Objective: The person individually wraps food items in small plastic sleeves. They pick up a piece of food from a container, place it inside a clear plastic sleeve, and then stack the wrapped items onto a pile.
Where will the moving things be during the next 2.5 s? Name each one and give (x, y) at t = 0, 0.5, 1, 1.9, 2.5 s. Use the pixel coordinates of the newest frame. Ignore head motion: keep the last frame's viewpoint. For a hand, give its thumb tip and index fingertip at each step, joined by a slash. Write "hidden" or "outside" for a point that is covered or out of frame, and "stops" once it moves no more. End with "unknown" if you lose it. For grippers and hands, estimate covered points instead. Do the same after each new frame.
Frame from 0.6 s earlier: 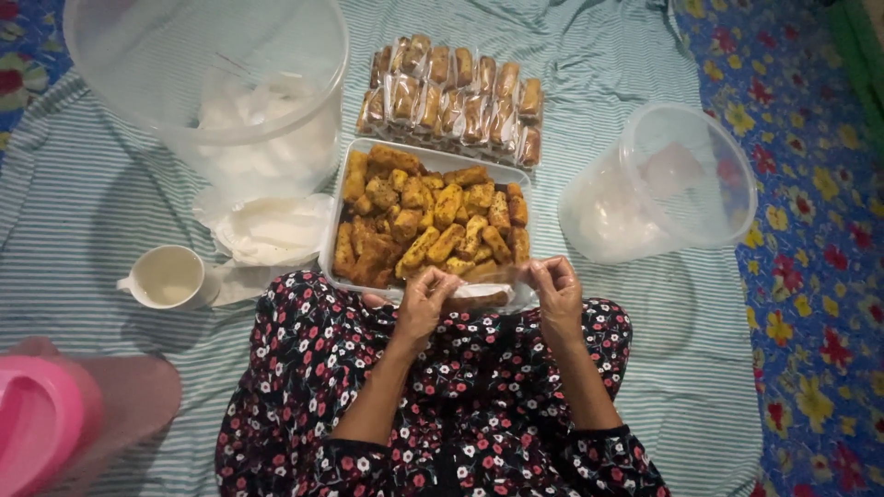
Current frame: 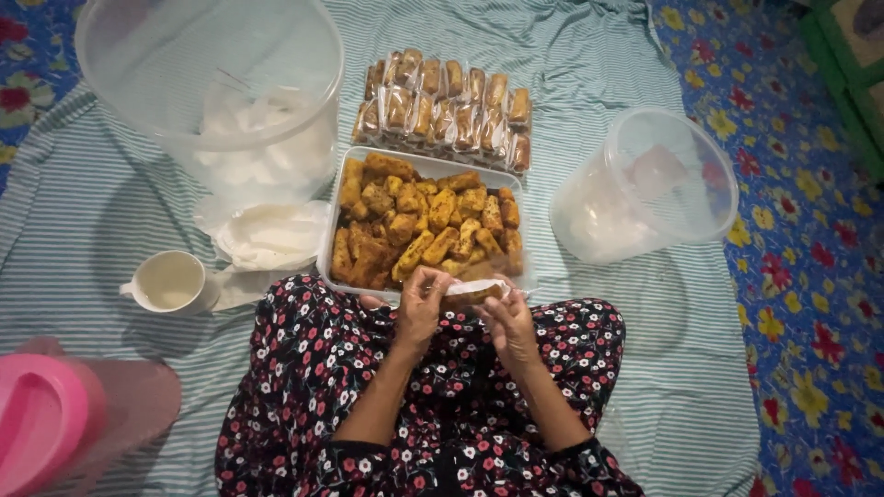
left hand: (451, 273)/(451, 280) (451, 274)/(452, 287) (453, 274)/(452, 282) (466, 289)/(466, 286) (475, 303)/(465, 277)
right hand: (485, 299)/(498, 274) (481, 279)/(492, 275) (488, 273)/(498, 279) (518, 263)/(517, 266) (503, 267)/(493, 252)

